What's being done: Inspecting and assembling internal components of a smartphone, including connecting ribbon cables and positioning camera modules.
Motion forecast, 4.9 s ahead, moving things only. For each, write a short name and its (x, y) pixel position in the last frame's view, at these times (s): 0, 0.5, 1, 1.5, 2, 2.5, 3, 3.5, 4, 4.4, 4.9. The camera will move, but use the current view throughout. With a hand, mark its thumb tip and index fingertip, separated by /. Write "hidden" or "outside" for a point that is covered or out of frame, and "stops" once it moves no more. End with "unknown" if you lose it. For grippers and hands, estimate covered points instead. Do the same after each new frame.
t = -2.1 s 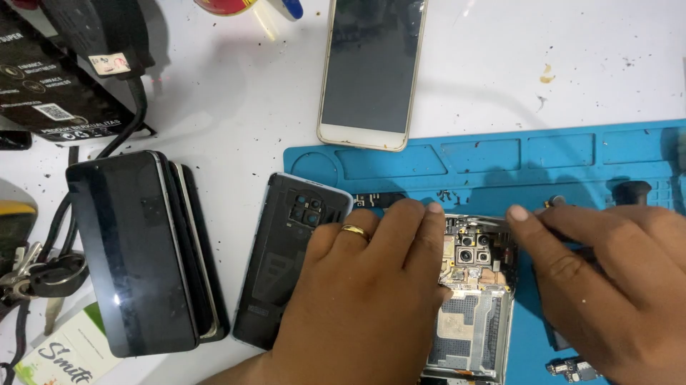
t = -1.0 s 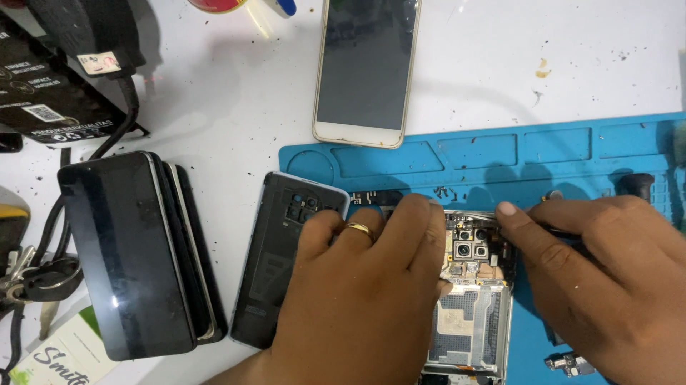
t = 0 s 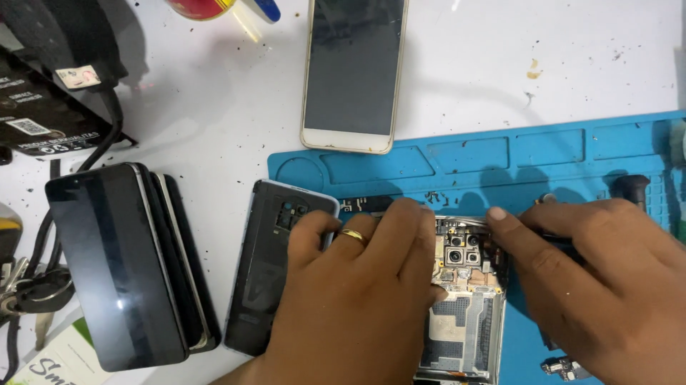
opened silver smartphone chassis: (461, 306) (458, 315) (457, 314) (459, 311) (460, 312) (460, 313) (464, 313) (468, 314) (491, 307) (530, 310) (524, 305)
curved metal tweezers: (520, 230) (535, 230) (506, 301) (505, 307) (505, 307) (515, 278) (537, 253) (543, 234) (585, 243) (621, 258) (604, 272)
motherboard with camera modules: (462, 257) (459, 261) (460, 256) (462, 257) (464, 258) (462, 258) (466, 255) (474, 259) (505, 258) (542, 253) (535, 252)
left hand: (428, 298)/(426, 227) (435, 298)/(419, 228) (433, 294)/(415, 221) (430, 282)/(417, 223) (429, 266)/(415, 220) (430, 295)/(428, 217) (434, 287)/(427, 217) (447, 305)/(426, 216) (470, 317)/(456, 211) (510, 308)/(477, 188) (506, 309)/(476, 192)
right hand: (519, 259)/(495, 205) (528, 235)/(518, 196) (492, 322)/(475, 268) (490, 321)/(475, 275) (489, 320)/(474, 274) (467, 312)/(492, 232) (482, 305)/(500, 205) (491, 298)/(518, 211) (516, 306)/(565, 188) (534, 296)/(577, 177) (529, 298)/(570, 181)

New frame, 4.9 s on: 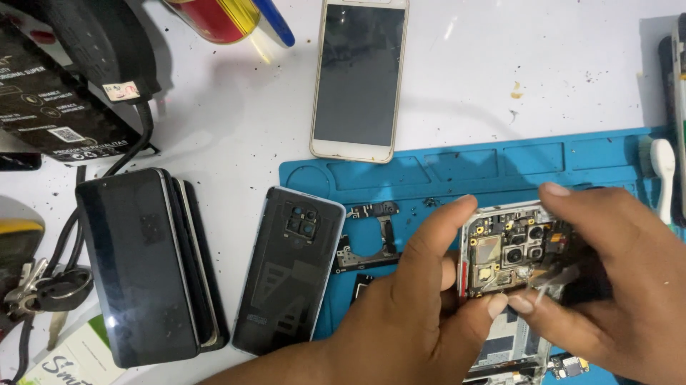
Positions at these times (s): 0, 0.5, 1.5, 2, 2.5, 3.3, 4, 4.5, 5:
opened silver smartphone chassis: (510, 302) (515, 296) (526, 305) (537, 303) (530, 308) (521, 307) (515, 300) (516, 298) (496, 299)
curved metal tweezers: (581, 272) (557, 320) (562, 341) (565, 349) (562, 353) (552, 357) (543, 357) (558, 363) hidden
motherboard with camera modules: (519, 253) (514, 244) (525, 249) (533, 249) (530, 257) (518, 252) (512, 245) (519, 244) (579, 242)
left hand: (492, 301)/(465, 200) (491, 293)/(465, 193) (497, 289)/(467, 200) (501, 296)/(476, 197) (490, 305)/(475, 209) (487, 293)/(465, 208) (480, 282)/(454, 196) (485, 285)/(457, 194) (459, 285)/(474, 184)
right hand: (517, 299)/(548, 190) (523, 316)/(504, 251) (514, 319)/(508, 267) (522, 319)/(521, 269) (520, 313)/(523, 274) (516, 320)/(509, 275) (517, 333)/(508, 278) (525, 330)/(523, 267) (590, 283)/(596, 262)

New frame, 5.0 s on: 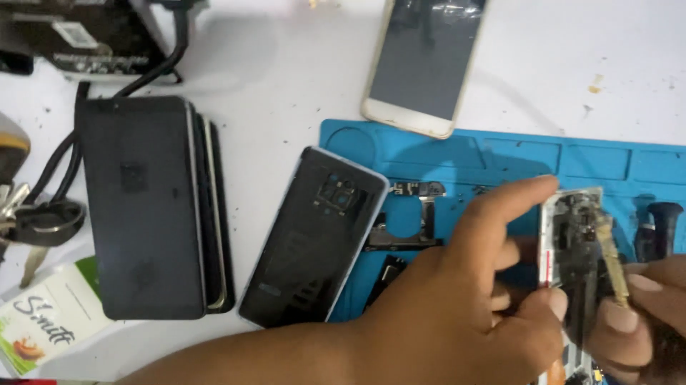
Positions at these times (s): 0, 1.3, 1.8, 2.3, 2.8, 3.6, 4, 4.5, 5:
opened silver smartphone chassis: (575, 310) (562, 314) (538, 331) (510, 322) (505, 322) (481, 305) (424, 236) (527, 314) (558, 312)
curved metal tweezers: hidden (597, 381) (634, 241) (617, 260) (604, 250) (610, 242) (585, 229) outside (635, 256)
motherboard with camera modules: (606, 257) (559, 258) (553, 286) (520, 283) (520, 281) (500, 255) (436, 161) (544, 261) (555, 253)
left hand: (556, 291)/(541, 181) (535, 279)/(519, 184) (508, 275)/(508, 193) (505, 267)/(483, 198) (506, 265)/(487, 193) (480, 234)/(465, 165) (407, 152)/(388, 75) (514, 255)/(491, 169) (575, 314)/(500, 164)
right hand: (612, 300)/(621, 279) (560, 348)/(555, 311) (670, 260)/(650, 214) (586, 309)/(595, 233) (582, 305)/(590, 240) (587, 279)/(578, 269) (601, 241)/(573, 217) outside (574, 302)/(598, 215)

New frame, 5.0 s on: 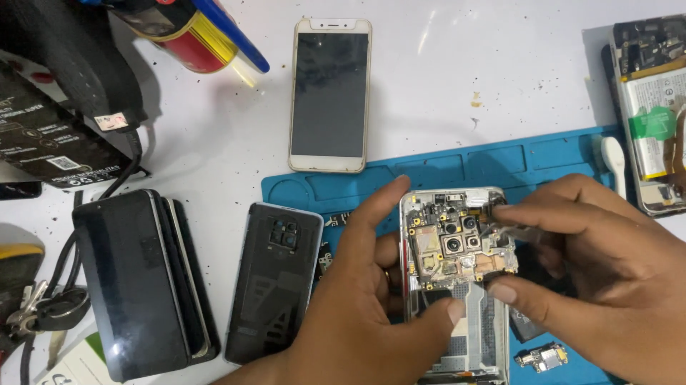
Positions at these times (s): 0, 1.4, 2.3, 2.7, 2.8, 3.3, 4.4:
opened silver smartphone chassis: (456, 295) (473, 305) (439, 269) (441, 269) (441, 266) (435, 267) (416, 259)
curved metal tweezers: (533, 235) (543, 227) (536, 224) (530, 230) (528, 229) (523, 235) (518, 237)
motherboard with camera modules: (460, 245) (473, 251) (410, 201) (416, 202) (416, 200) (412, 202) (382, 213)
left hand: (456, 294)/(403, 179) (463, 296)/(419, 193) (407, 242)/(358, 171) (416, 253)/(358, 170) (418, 256)/(356, 169) (409, 243)/(356, 167) (397, 236)/(338, 198)
right hand: (496, 285)/(496, 205) (520, 237)/(519, 194) (528, 257)/(517, 204) (518, 242)/(498, 201) (517, 242)/(499, 201) (515, 251)/(499, 211) (513, 260)/(515, 211)

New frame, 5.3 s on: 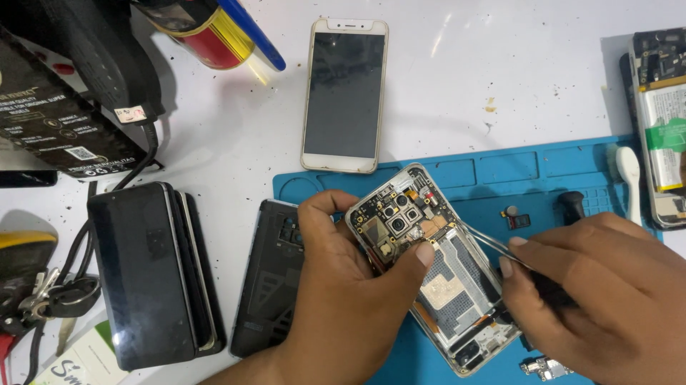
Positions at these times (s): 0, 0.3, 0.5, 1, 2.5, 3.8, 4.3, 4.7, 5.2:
opened silver smartphone chassis: (435, 267) (436, 269) (437, 267) (435, 267) (421, 279) (422, 278) (435, 291) (462, 304) (463, 306)
curved metal tweezers: (523, 264) (517, 257) (521, 247) (522, 261) (536, 253) (534, 270) (558, 229) (554, 263) (552, 267)
motherboard with camera modules: (403, 224) (403, 225) (403, 224) (404, 225) (412, 227) (413, 224) (437, 239) (464, 256) (468, 259)
left hand: (421, 245)/(363, 212) (423, 247)/(362, 216) (421, 246)/(362, 217) (422, 249)/(362, 218) (438, 255)/(371, 177) (434, 251)/(368, 173) (446, 265)/(394, 181) (462, 283)/(424, 196) (464, 291)/(430, 202)
right hand: (505, 282)/(510, 249) (504, 289)/(507, 261) (512, 282)/(518, 254) (505, 283)/(514, 248) (525, 259)/(516, 225) (519, 278)/(506, 246) (550, 236)/(541, 209) (514, 258)/(508, 267) (497, 283)/(510, 260)

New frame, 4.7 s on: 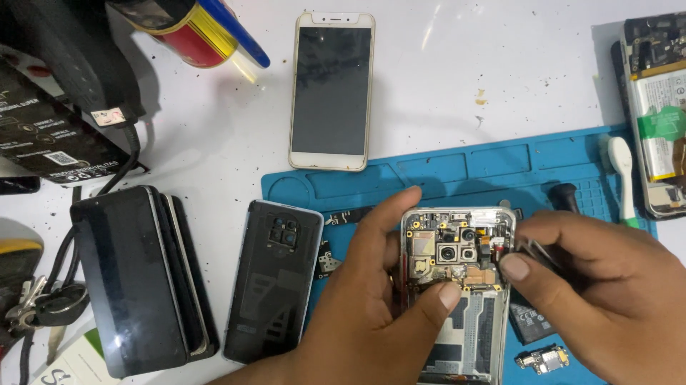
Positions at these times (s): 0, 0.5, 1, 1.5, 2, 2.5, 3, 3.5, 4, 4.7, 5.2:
opened silver smartphone chassis: (452, 302) (454, 304) (451, 303) (458, 298) (470, 302) (468, 298) (450, 289) (443, 284) (436, 280) (434, 286) (444, 293)
curved metal tweezers: (544, 258) (543, 262) (539, 262) (542, 255) (546, 252) (541, 248) (533, 240) (526, 287) (514, 290) (503, 288) (544, 303)
motherboard with camera modules: (454, 253) (458, 256) (455, 256) (455, 250) (466, 253) (457, 247) (435, 231) (425, 223) (428, 223) (425, 227) (441, 242)
left hand: (450, 282)/(413, 193) (452, 289)/(418, 199) (449, 288)/(415, 198) (439, 278)/(408, 189) (430, 271)/(419, 195) (424, 263)/(418, 202) (406, 248)/(399, 191) (398, 242)/(383, 182) (401, 245)/(390, 185) (405, 246)/(399, 190) (416, 257)/(406, 194)
right hand: (505, 253)/(500, 263) (488, 279)/(502, 255) (488, 287)/(503, 257) (506, 261)/(506, 247) (506, 257)/(506, 250) (509, 248)/(491, 226) (519, 240)/(497, 209) (497, 293)/(476, 240) (496, 299)/(473, 250) (483, 291)/(460, 252) (512, 307)/(489, 248)

